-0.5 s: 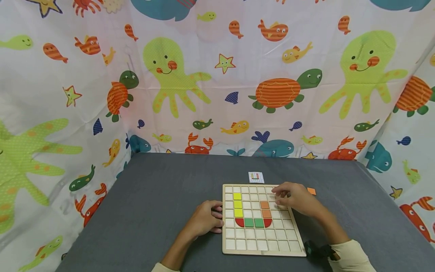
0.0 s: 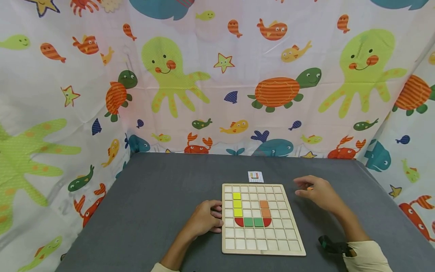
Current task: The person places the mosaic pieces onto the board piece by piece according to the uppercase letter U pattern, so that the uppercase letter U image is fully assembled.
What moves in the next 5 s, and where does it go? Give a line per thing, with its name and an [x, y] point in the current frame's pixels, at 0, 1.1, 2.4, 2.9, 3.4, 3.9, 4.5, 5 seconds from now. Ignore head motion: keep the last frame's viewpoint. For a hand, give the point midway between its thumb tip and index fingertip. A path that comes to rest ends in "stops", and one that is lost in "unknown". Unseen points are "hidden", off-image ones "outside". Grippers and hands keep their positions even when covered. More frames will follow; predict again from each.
orange square mosaic tile: [311, 190] [311, 190] [306, 193] [298, 192] [288, 191] [278, 192] [269, 195] [265, 196]
right hand: [294, 186] [308, 190] [307, 193] [298, 192] [287, 191] [278, 191] [269, 194] [265, 196]

